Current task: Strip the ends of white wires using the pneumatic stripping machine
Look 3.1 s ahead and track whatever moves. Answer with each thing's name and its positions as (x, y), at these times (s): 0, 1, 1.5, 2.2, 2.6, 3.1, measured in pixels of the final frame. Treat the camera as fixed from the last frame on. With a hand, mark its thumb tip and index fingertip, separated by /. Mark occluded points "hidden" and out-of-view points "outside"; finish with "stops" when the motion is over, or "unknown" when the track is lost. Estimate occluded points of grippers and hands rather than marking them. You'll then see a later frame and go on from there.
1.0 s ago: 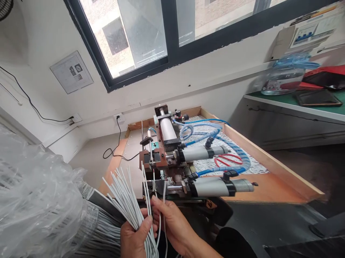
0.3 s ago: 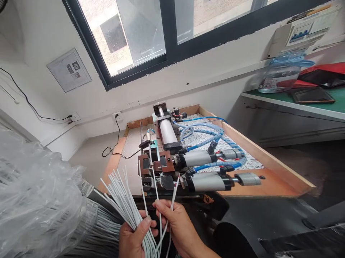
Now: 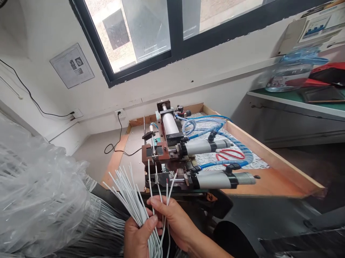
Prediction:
bundle of white wires: (137, 208) (141, 214) (144, 217) (149, 221) (137, 216) (128, 210)
small bunch of stripped white wires: (166, 202) (178, 218) hidden hidden hidden hidden
left hand: (156, 215)/(153, 214) (158, 222)/(157, 225) unknown
right hand: (152, 198)/(150, 205) (158, 224)/(160, 230) (227, 214)/(220, 196) (153, 243)/outside (163, 206)/(157, 209) (159, 192)/(155, 200)

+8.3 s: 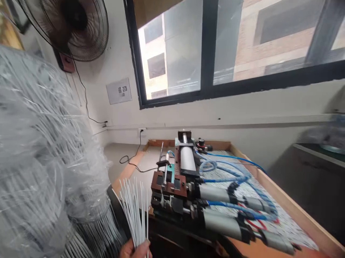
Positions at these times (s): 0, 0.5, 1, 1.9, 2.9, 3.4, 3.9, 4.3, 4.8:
bundle of white wires: hidden (142, 227) (136, 210) (138, 212) (139, 220) (138, 218) (138, 216) (133, 214) (141, 215)

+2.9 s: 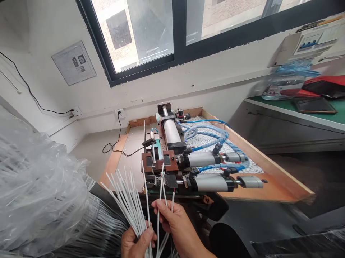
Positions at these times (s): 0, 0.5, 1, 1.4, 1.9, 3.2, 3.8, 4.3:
bundle of white wires: (135, 216) (133, 214) (132, 213) (127, 212) (136, 212) (138, 206) (136, 208) (138, 211)
small bunch of stripped white wires: (167, 203) (170, 201) (175, 206) (175, 207) hidden (162, 202) (182, 212) (171, 211)
right hand: (156, 199)/(152, 209) (156, 196)/(153, 205) (156, 204)/(154, 214) (160, 204)/(158, 214) unknown

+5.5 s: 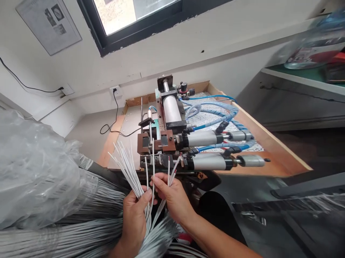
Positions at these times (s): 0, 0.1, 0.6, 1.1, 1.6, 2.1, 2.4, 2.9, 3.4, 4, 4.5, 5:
bundle of white wires: (136, 186) (132, 187) (130, 185) (132, 180) (135, 181) (132, 181) (135, 186) (134, 184) (134, 184) (132, 184) (131, 183) (136, 186)
small bunch of stripped white wires: (169, 183) (174, 185) (166, 186) (174, 179) (165, 179) (173, 179) (163, 179) (170, 182) (165, 176) (174, 181) (173, 184) (171, 180)
left hand: (150, 190)/(149, 189) (146, 190)/(145, 190) (143, 188)/(141, 185) (141, 181)/(142, 178) (150, 187)/(149, 188) (142, 185)/(145, 183) (149, 190)/(148, 188) (144, 187)/(146, 187) (149, 190)/(147, 189) (144, 187)/(146, 188) (140, 187)/(140, 182) (146, 194)/(149, 190)
right hand: (153, 177)/(153, 182) (155, 180)/(155, 186) (150, 186)/(147, 188) (157, 174)/(155, 180) (150, 177)/(148, 182) (156, 177)/(155, 184) (148, 179)/(148, 188) (154, 180)/(152, 191) (148, 179)/(149, 183) (156, 179)/(156, 184) (153, 182)/(150, 190) (155, 175)/(153, 183)

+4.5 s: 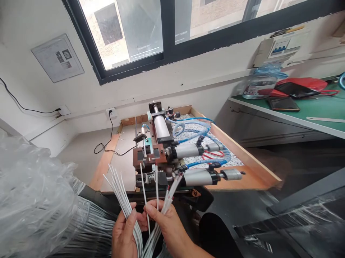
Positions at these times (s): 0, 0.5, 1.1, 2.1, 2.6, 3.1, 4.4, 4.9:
bundle of white wires: (126, 206) (131, 209) (126, 208) (120, 217) (125, 213) (125, 214) hidden hidden
small bunch of stripped white wires: (167, 204) (164, 200) (167, 207) (175, 226) (175, 213) (183, 228) hidden hidden
left hand: (135, 210)/(135, 204) (140, 217)/(143, 213) (137, 216)/(139, 214) (133, 212)/(136, 209) (138, 210)/(141, 210) (138, 210)/(141, 207) unknown
right hand: (147, 203)/(145, 212) (149, 195)/(148, 204) (152, 206)/(150, 211) (157, 227)/(156, 233) (158, 213)/(154, 217) (165, 231)/(160, 235) unknown

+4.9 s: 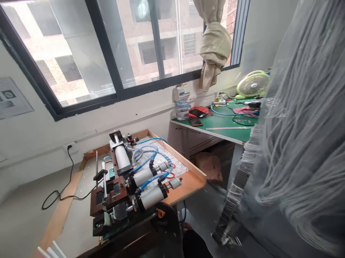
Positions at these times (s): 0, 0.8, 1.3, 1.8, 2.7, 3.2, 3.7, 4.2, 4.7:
small bunch of stripped white wires: hidden hidden hidden hidden (125, 239) (116, 244) (128, 246) (124, 250) (117, 246)

